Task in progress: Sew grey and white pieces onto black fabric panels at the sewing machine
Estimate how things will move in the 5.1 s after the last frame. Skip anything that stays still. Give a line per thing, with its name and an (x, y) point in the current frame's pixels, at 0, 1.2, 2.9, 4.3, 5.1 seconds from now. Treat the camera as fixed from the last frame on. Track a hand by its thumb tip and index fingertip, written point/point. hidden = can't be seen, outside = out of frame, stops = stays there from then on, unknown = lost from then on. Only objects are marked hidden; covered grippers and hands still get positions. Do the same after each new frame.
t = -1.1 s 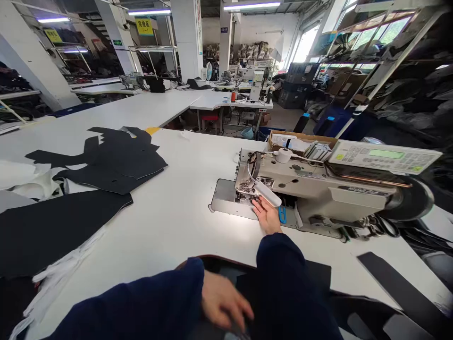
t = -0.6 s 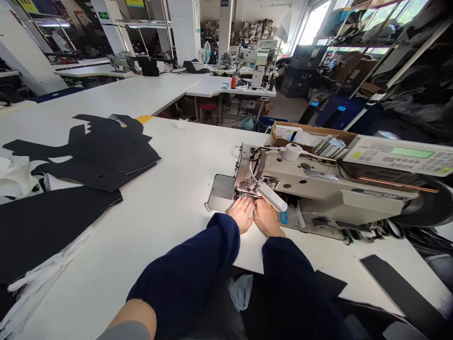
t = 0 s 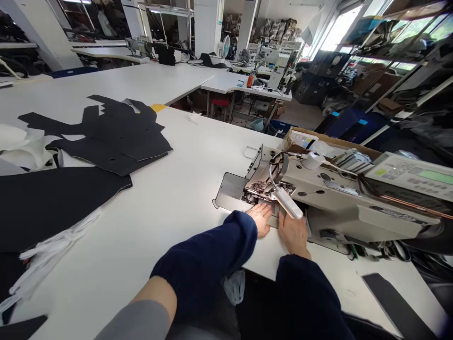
left hand: (271, 227)/(271, 211) (242, 228)/(243, 214) (240, 226)/(240, 216) (236, 231)/(237, 233) (246, 208)/(251, 196)
right hand: (280, 214)/(285, 209) (254, 200)/(259, 206) (251, 199)/(255, 201) (236, 238)/(240, 218) (258, 202)/(258, 202)

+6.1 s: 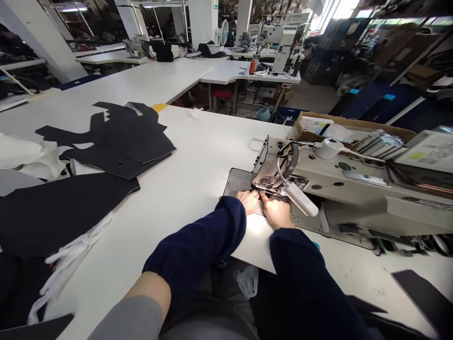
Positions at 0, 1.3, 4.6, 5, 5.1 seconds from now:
black fabric panel with cutouts: (133, 137) (133, 137) (185, 162) (160, 154) (158, 158)
grey fabric piece with black face: (64, 210) (64, 210) (54, 201) (204, 207) (210, 208)
right hand: (268, 203)/(262, 194) (270, 206)/(260, 196) (212, 214)/(208, 206) (212, 232)/(209, 229) (216, 241)/(214, 239)

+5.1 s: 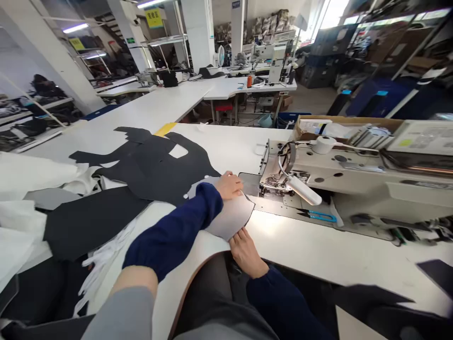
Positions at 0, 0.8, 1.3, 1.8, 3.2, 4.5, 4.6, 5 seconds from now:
black fabric panel with cutouts: (172, 170) (175, 173) (179, 169) stops
grey fabric piece with black face: (223, 210) (222, 201) (225, 195) (225, 194) (230, 193) (229, 178) (230, 177) (230, 173)
left hand: (243, 196)/(239, 192) (254, 197)/(251, 196) (258, 194)/(255, 191) (257, 192)/(254, 189) (245, 218)/(255, 213) (256, 199)/(256, 199) (258, 196)/(256, 197) (258, 193)/(258, 192)
right hand: (232, 240)/(229, 239) (250, 237)/(244, 236) (252, 229)/(247, 227) (252, 227)/(247, 227) (233, 234)/(240, 221) (244, 212)/(245, 204) (245, 210)/(245, 202) (248, 205)/(246, 195)

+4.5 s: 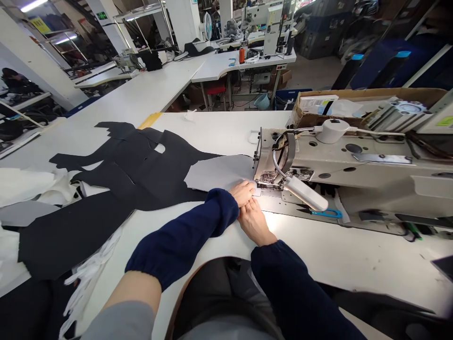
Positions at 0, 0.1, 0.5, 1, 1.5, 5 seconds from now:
blue thread snips: (324, 213) (324, 213) (324, 213) (324, 213) (306, 215) hidden
left hand: (252, 196)/(251, 195) (253, 192)/(252, 193) (254, 188)/(253, 187) (248, 185)/(251, 185) (242, 191)/(246, 194) (139, 192)/(148, 176)
right hand: (238, 211)/(239, 202) (240, 209)/(239, 200) (242, 203)/(240, 192) (279, 212)/(275, 203) (315, 220)/(305, 215) (222, 259)/(216, 247)

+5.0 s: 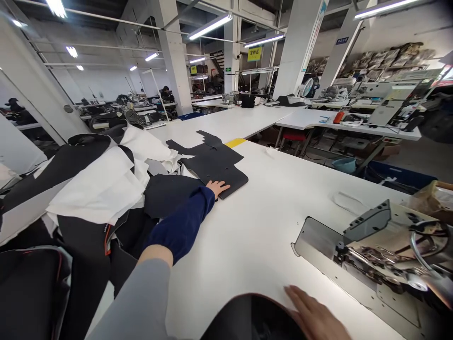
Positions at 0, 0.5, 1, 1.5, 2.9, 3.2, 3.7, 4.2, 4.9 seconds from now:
black fabric panel with cutouts: (216, 165) (231, 186) (240, 205) (244, 189) (246, 192) (246, 189) stops
grey fabric piece with black face: (170, 193) (170, 193) (169, 191) (295, 267) (296, 254) (296, 241) (301, 237) (307, 236) (309, 238)
left hand: (219, 195)/(229, 187) (242, 223)/(249, 216) (188, 205)/(192, 203) (292, 232)/(280, 221) (327, 272)/(317, 264) (326, 257)/(317, 251) (331, 253)/(324, 249) (317, 281)/(328, 270) (305, 272)/(325, 280)
right hand: (297, 311)/(288, 292) (283, 276)/(288, 254) (259, 285)/(254, 270) (292, 307)/(281, 297) (309, 325)/(298, 316) (321, 310)/(302, 294) (329, 306)/(310, 290) (318, 298)/(309, 292) (326, 302)/(313, 301)

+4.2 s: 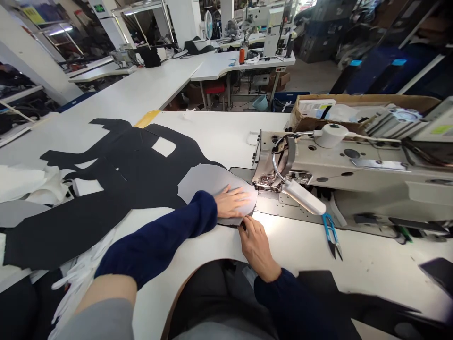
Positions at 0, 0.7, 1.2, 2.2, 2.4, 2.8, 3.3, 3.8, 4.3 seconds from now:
grey fabric piece with black face: (216, 191) (219, 191) (220, 181) (219, 179) (218, 178) (219, 178) (219, 173) (219, 170) (217, 169)
left hand: (243, 215)/(250, 201) (234, 214)/(250, 210) (239, 203)/(253, 198) (248, 202)/(251, 200) (245, 202)/(250, 200) (248, 202)/(249, 202) (248, 196)/(249, 197) (249, 190)/(249, 191) (249, 189)/(250, 191)
right hand: (243, 230)/(238, 229) (250, 227)/(244, 231) (252, 219)/(246, 212) (261, 214)/(252, 207) (264, 208)/(263, 199) (275, 214)/(273, 206) (297, 215)/(297, 208) (317, 217)/(320, 216) (312, 217)/(308, 204)

